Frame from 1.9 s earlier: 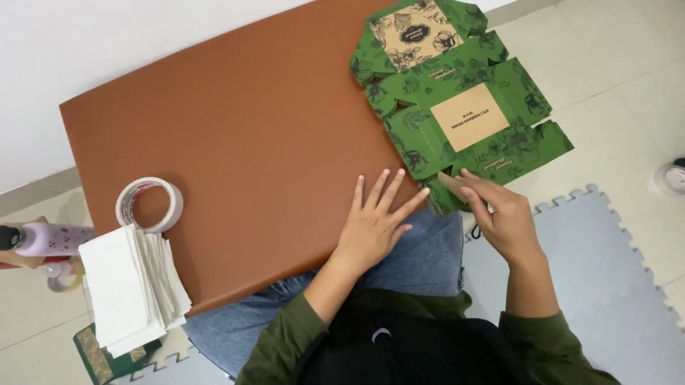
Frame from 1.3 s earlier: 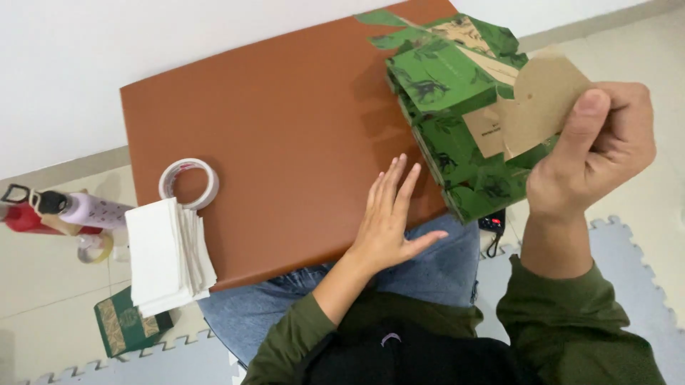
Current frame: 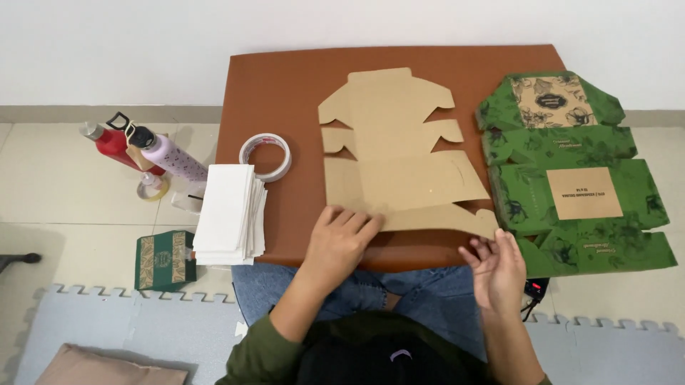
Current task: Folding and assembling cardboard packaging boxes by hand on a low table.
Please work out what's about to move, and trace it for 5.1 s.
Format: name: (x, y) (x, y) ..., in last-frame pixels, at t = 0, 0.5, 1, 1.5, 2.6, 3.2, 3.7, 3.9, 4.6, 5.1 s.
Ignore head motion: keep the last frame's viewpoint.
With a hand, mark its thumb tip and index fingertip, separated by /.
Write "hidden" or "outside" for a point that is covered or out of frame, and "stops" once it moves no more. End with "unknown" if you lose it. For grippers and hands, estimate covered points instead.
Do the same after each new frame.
green floral cardboard box: (398, 155) (382, 167) (382, 172) (387, 202) (391, 194) (389, 189) (376, 206) (376, 205) (373, 208) (378, 203)
left hand: (376, 225)/(384, 219) (349, 226)/(345, 208) (355, 229)/(346, 196) (321, 275)/(344, 247) (332, 211)/(317, 193) (330, 200)/(318, 179) (382, 225)/(357, 185) (382, 227)/(360, 185) (380, 226)/(358, 186) (384, 242)/(411, 214)
right hand: (502, 229)/(496, 238) (359, 252)/(361, 217) (397, 245)/(413, 205) (454, 280)/(440, 247) (349, 239)/(357, 203) (416, 216)/(426, 183) (386, 260)/(420, 218) (402, 254)/(439, 206) (392, 196)/(405, 164) (438, 217)/(435, 191)

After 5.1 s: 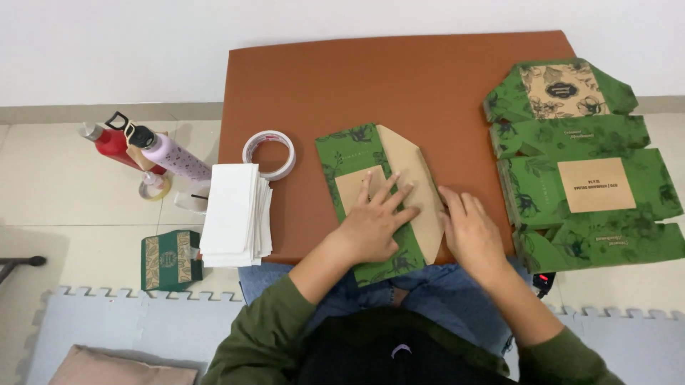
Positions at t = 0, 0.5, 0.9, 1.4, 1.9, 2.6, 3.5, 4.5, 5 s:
green floral cardboard box: (382, 201) (402, 163) (394, 167) (380, 185) (386, 186) (383, 189) (382, 150) (396, 159) (387, 155)
left hand: (389, 240)/(416, 211) (391, 200)/(398, 197) (394, 243)/(392, 214) (388, 224)/(370, 185) (390, 229)/(362, 195) (386, 224)/(360, 188) (361, 212)/(359, 198) (361, 245)/(371, 241) (363, 247)/(371, 241)
right hand: (443, 215)/(440, 188) (455, 131)/(453, 113) (451, 114)/(450, 96) (425, 177)/(418, 165) (378, 188)/(381, 157) (403, 229)/(417, 166) (437, 102)/(441, 85) (457, 251)/(436, 240) (436, 253)/(420, 233)

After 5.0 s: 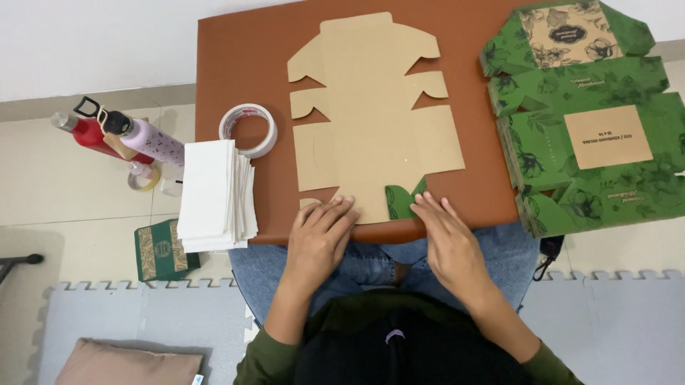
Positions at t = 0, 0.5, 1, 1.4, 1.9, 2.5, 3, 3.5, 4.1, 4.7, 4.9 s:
green floral cardboard box: (371, 123) (365, 124) (369, 124) (382, 135) (380, 136) (381, 131) stops
left hand: (353, 221)/(360, 214) (330, 215)/(339, 206) (342, 203)/(349, 193) (368, 212)/(346, 207) (365, 208)/(345, 201) (363, 207)/(341, 197) (369, 171)/(364, 148) (363, 139)/(345, 106) (361, 140)/(348, 107) (359, 104)/(335, 91) (359, 103)/(339, 91)
right hand: (430, 223)/(412, 203) (418, 203)/(407, 189) (416, 201)/(406, 188) (418, 227)/(418, 211) (422, 223)/(419, 189) (423, 159)/(406, 136) (419, 156)/(407, 137) (413, 151)/(410, 129) (412, 108)/(411, 94) (420, 103)/(424, 86) (417, 105)/(418, 82)

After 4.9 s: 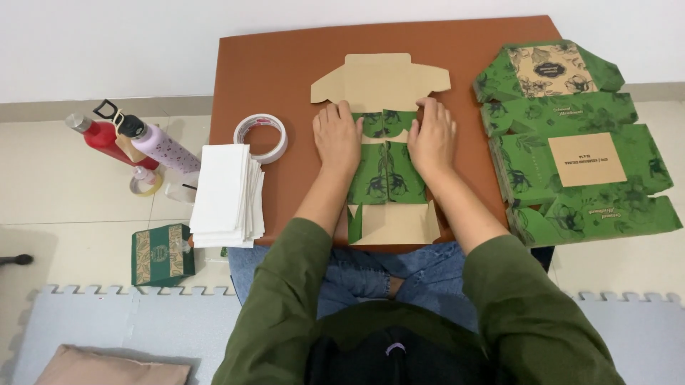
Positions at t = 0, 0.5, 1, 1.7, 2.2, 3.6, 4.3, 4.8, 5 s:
green floral cardboard box: (385, 150) (388, 147) (386, 148) (400, 132) (372, 77) (360, 87) (388, 121) (375, 151) (374, 159)
left hand: (362, 121)/(345, 109) (361, 121)/(349, 96) (359, 110)/(357, 97) (329, 80)/(327, 79) (291, 93)/(287, 94) (396, 109)/(400, 115) (366, 174)/(372, 172) (360, 248)/(356, 221) (350, 250)/(346, 247)
right hand: (416, 125)/(418, 104) (413, 99)/(405, 67) (414, 90)/(407, 60) (452, 31)/(456, 36) (461, 163)/(495, 113) (431, 122)/(430, 122) (479, 162)/(472, 161) (390, 225)/(378, 213) (383, 221)/(376, 210)

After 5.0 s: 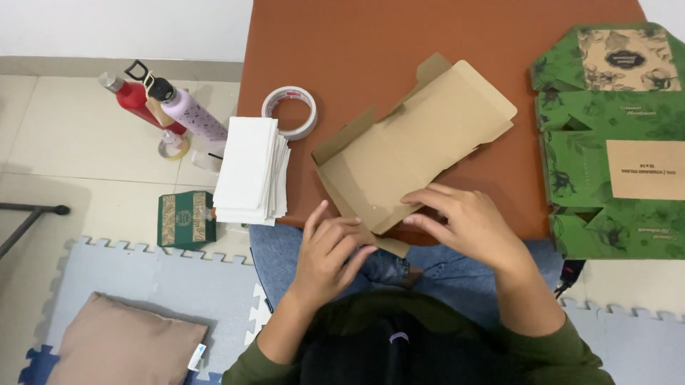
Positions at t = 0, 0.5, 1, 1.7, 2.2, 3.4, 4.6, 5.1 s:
green floral cardboard box: (410, 150) (413, 145) (423, 142) (423, 139) (419, 136) (408, 136) (423, 132) (422, 126)
left hand: (374, 245)/(370, 242) (375, 229)/(369, 232) (391, 210)/(385, 213) (393, 210)/(388, 214) (395, 211)/(392, 213) (364, 168)/(368, 164) (390, 179)/(408, 158) (385, 193)/(385, 191)
right hand: (412, 218)/(406, 205) (415, 204)/(411, 210) (442, 193)/(422, 177) (446, 188)/(436, 190) (427, 194)/(412, 196) (427, 215)/(427, 217) (397, 217)/(410, 198) (448, 202)/(437, 187)

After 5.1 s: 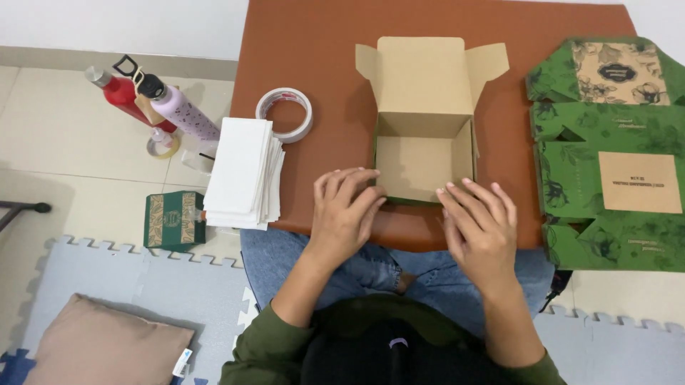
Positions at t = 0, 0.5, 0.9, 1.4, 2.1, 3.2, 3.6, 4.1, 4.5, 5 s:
green floral cardboard box: (424, 128) (424, 121) (424, 121) (424, 121) (424, 121) (424, 121) (429, 123) (434, 129) (430, 154) (432, 159)
white folded paper napkin: (238, 166) (238, 166) (238, 161) (220, 159) (419, 125) (422, 152) (444, 166) stops
left hand: (385, 195)/(385, 193) (199, 215)/(220, 185) (202, 213)/(223, 187) (214, 211)/(204, 170) (366, 130)/(343, 91) (381, 136)/(385, 142) (404, 102)/(411, 100) (370, 113)/(369, 95) (365, 155)/(367, 115) (372, 163)/(382, 122)
right hand: (448, 205)/(437, 191) (257, 212)/(251, 199) (250, 207)/(246, 197) (242, 189)/(238, 186) (473, 146)/(463, 139) (439, 151)/(438, 149) (495, 63)/(515, 28) (499, 120)/(508, 103) (496, 160)/(490, 120) (485, 175)/(485, 143)

